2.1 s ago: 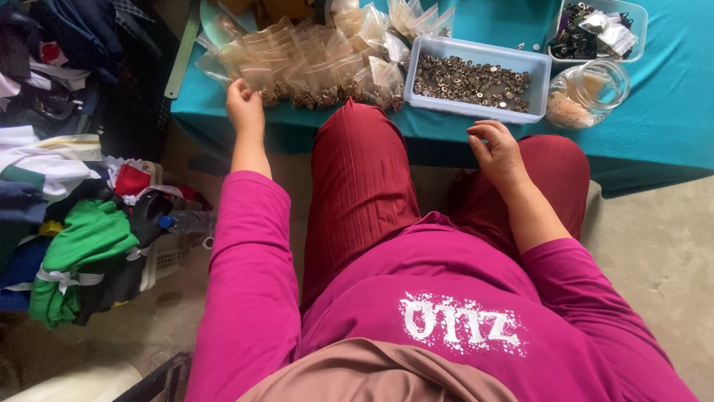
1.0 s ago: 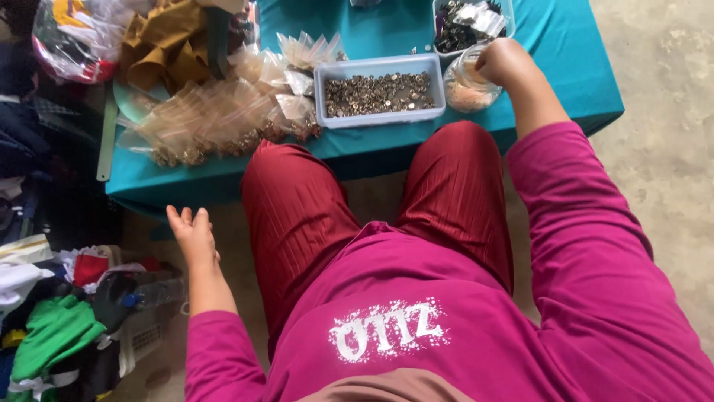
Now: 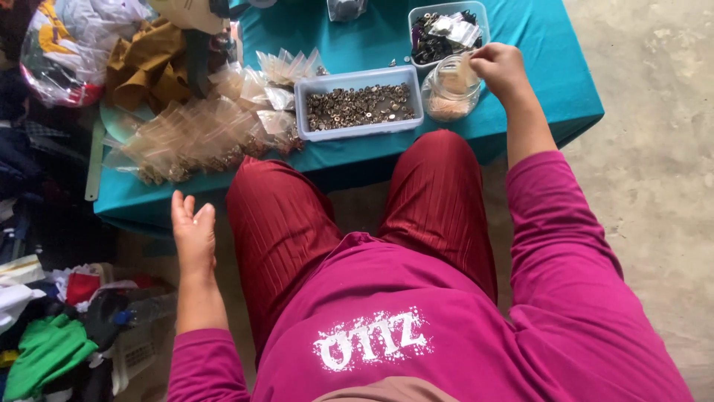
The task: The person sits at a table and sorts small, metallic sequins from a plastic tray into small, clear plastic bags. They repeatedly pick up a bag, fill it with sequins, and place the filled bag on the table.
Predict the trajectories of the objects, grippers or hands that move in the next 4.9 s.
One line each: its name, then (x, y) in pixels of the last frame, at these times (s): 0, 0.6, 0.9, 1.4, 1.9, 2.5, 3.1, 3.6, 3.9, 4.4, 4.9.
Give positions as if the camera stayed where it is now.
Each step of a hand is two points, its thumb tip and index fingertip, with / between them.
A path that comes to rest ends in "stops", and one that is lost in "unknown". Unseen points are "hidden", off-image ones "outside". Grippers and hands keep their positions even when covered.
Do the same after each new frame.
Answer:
small clear plastic bag: (463, 74) (359, 167) (350, 163) (350, 161) (346, 159) (343, 158) (345, 173) (344, 190) (343, 202) (348, 191) (335, 106)
left hand: (208, 207)/(178, 196) (351, 163)/(338, 129) (345, 164)/(344, 161) (339, 162)/(343, 161) (333, 160)/(336, 160) (342, 152)/(344, 154) (354, 168)/(359, 155) (358, 178)/(358, 179) (359, 186)/(357, 193) (360, 185)/(369, 174) (350, 96)/(351, 92)
right hand: (471, 63)/(469, 60) (365, 146)/(364, 147) (366, 138)/(361, 144) (361, 145)/(361, 146) (360, 142)/(359, 140) (358, 146)/(355, 133) (354, 169)/(353, 166) (357, 175)/(353, 174) (353, 202)/(347, 194) (365, 190)/(357, 189) (355, 110)/(349, 114)

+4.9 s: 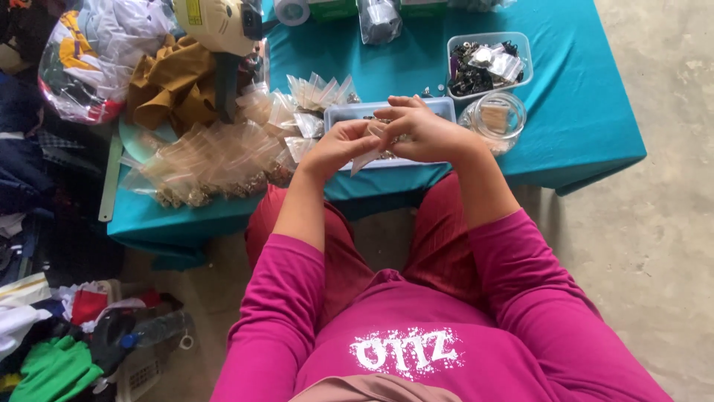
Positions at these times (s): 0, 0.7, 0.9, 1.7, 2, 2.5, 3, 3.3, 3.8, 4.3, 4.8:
small clear plastic bag: (369, 146) (342, 111) (339, 110) (355, 121) (360, 126) (369, 129) stops
left hand: (389, 141)/(390, 135) (350, 104)/(341, 85) (349, 104)/(338, 88) (371, 126)/(359, 106) (371, 134)/(361, 114) (377, 139)/(370, 121) (379, 134)/(371, 121) stops
right hand: (388, 149)/(382, 153) (387, 135)/(390, 126) (381, 155)/(388, 128) (391, 149)/(381, 145) (394, 130)/(390, 120) (394, 119)/(390, 105) (385, 117)/(384, 108) (386, 119)/(380, 109) stops

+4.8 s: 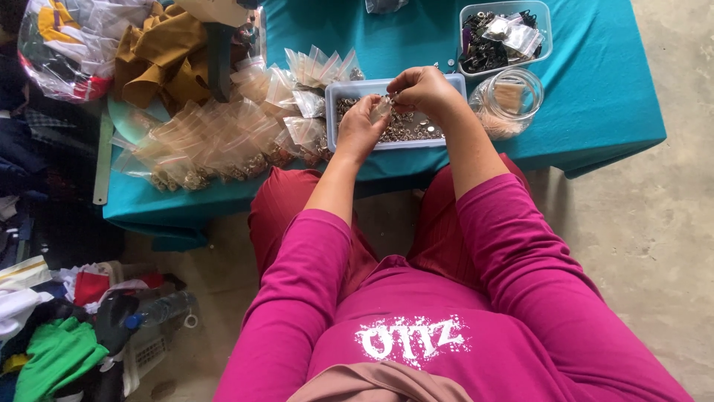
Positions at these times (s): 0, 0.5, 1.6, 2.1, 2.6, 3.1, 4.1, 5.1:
small clear plastic bag: (380, 108) (380, 108) (380, 109) (381, 110) (380, 109) (380, 108) (344, 84) (349, 85)
left hand: (389, 114)/(381, 101) (390, 113)/(382, 103) (390, 115)/(383, 105) (389, 112)/(384, 105) (389, 112)/(384, 103) (389, 113)/(383, 104) (356, 86)/(341, 71) (360, 87)/(346, 73)
right hand: (394, 100)/(387, 91) (392, 99)/(386, 90) (391, 102)/(384, 89) (397, 107)/(384, 90) (394, 93)/(379, 88) (403, 58)/(378, 59) (380, 118)/(362, 117) (381, 145)/(382, 114)

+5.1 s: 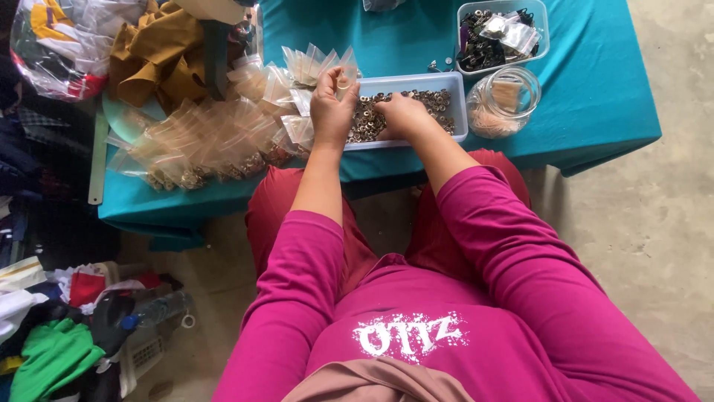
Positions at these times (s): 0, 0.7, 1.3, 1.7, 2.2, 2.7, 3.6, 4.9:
small clear plastic bag: (345, 80) (362, 103) (375, 107) stops
left hand: (356, 83)/(342, 69) (373, 106)/(363, 90) (381, 115)/(374, 104) stops
right hand: (377, 142)/(378, 110) (396, 115)/(388, 104) (393, 95)/(395, 87) (389, 99)/(386, 91) (389, 101)/(386, 92) (388, 97)/(386, 89) (384, 96)/(384, 89) (393, 102)/(382, 91)

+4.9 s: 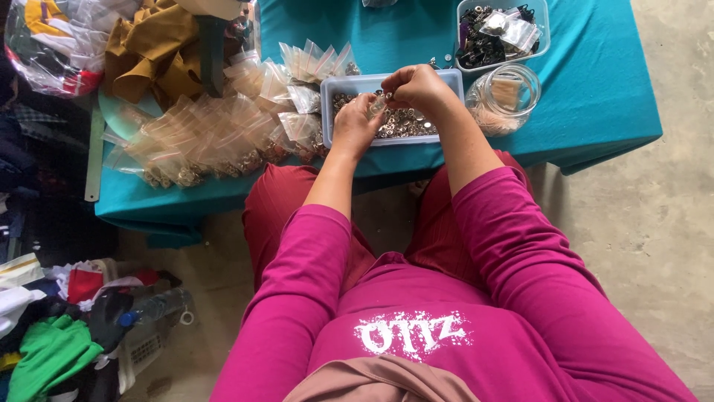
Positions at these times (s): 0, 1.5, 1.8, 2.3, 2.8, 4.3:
small clear plastic bag: (377, 105) (377, 107) (378, 107) (377, 107) (378, 107) (394, 101)
left hand: (383, 115)/(376, 101) (384, 117)/(375, 101) (383, 116)/(376, 101) (383, 112)/(375, 101) (382, 112)/(375, 100) (400, 106)/(398, 93)
right hand: (393, 99)/(382, 89) (391, 100)/(379, 89) (393, 98)/(379, 89) (390, 93)/(376, 81) (383, 72)/(373, 69) (386, 99)/(390, 100)

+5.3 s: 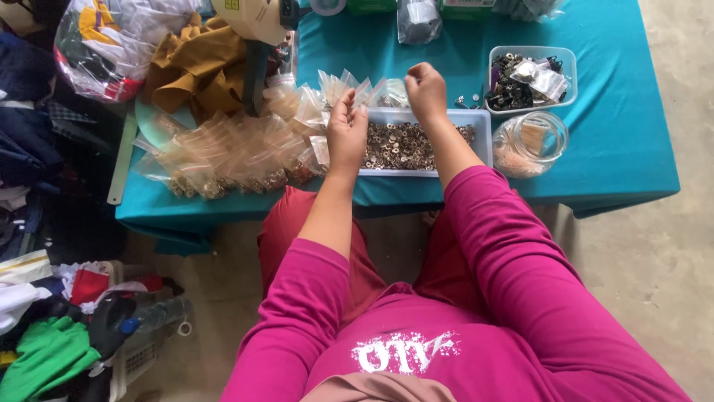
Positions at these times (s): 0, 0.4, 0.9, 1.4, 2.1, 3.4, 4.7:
small clear plastic bag: (393, 96) (393, 96) (415, 82) (410, 135) (332, 116) hidden hidden
left hand: (363, 107)/(353, 90) (368, 110)/(361, 92) (376, 115)/(366, 93) (410, 140)/(412, 139) (330, 120)/(334, 116) (324, 126)/(289, 100) (417, 222)/(420, 225)
right hand: (407, 75)/(406, 73) (400, 100)/(392, 84) (419, 83)/(414, 69) (420, 132)/(418, 130) (400, 173)/(399, 169) (518, 164)/(529, 150) (422, 237)/(418, 209)

